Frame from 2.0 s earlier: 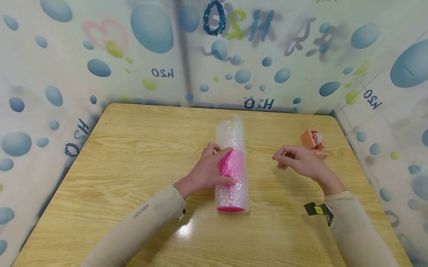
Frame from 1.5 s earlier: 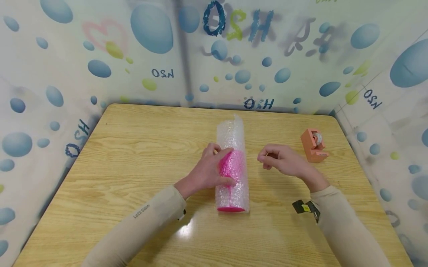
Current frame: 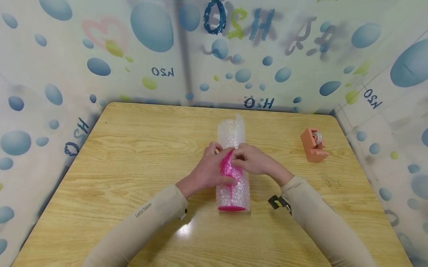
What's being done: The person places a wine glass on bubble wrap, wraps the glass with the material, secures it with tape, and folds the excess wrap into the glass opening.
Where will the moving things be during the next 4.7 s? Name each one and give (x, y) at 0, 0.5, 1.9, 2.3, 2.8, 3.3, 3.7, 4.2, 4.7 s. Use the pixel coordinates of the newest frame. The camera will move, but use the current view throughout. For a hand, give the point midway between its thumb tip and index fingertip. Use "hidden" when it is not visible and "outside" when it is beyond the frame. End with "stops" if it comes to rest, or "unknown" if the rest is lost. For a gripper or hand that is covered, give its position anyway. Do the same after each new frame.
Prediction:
right hand: (229, 164) (231, 164) (233, 164) (236, 164) stops

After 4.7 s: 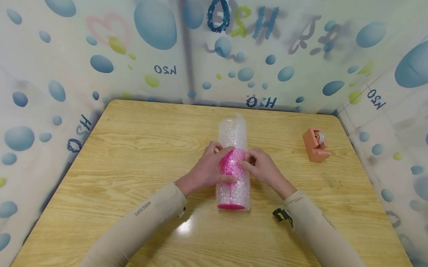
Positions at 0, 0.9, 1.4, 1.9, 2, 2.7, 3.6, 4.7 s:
pink glass in bubble wrap: (233, 165) (231, 164) (230, 163) (231, 162) (231, 160) (230, 150) (232, 141) (231, 141)
left hand: (232, 163) (225, 156) (219, 153) (221, 154) (221, 153) (221, 141) (221, 139) (218, 146)
right hand: (240, 163) (238, 158) (237, 159) (235, 157) (235, 155) (233, 146) (237, 143) (236, 144)

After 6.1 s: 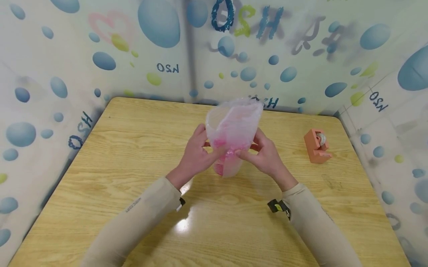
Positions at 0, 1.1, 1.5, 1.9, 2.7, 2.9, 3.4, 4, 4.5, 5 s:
left hand: (223, 138) (218, 142) (217, 143) (218, 142) (219, 137) (219, 137) (221, 137) stops

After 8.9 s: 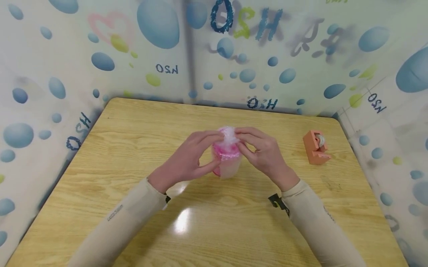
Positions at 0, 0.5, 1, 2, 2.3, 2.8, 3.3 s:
left hand: (218, 150) (215, 154) (216, 155) (218, 158) (220, 158) (218, 155) (219, 154)
right hand: (232, 141) (232, 144) (227, 151) (224, 159) stops

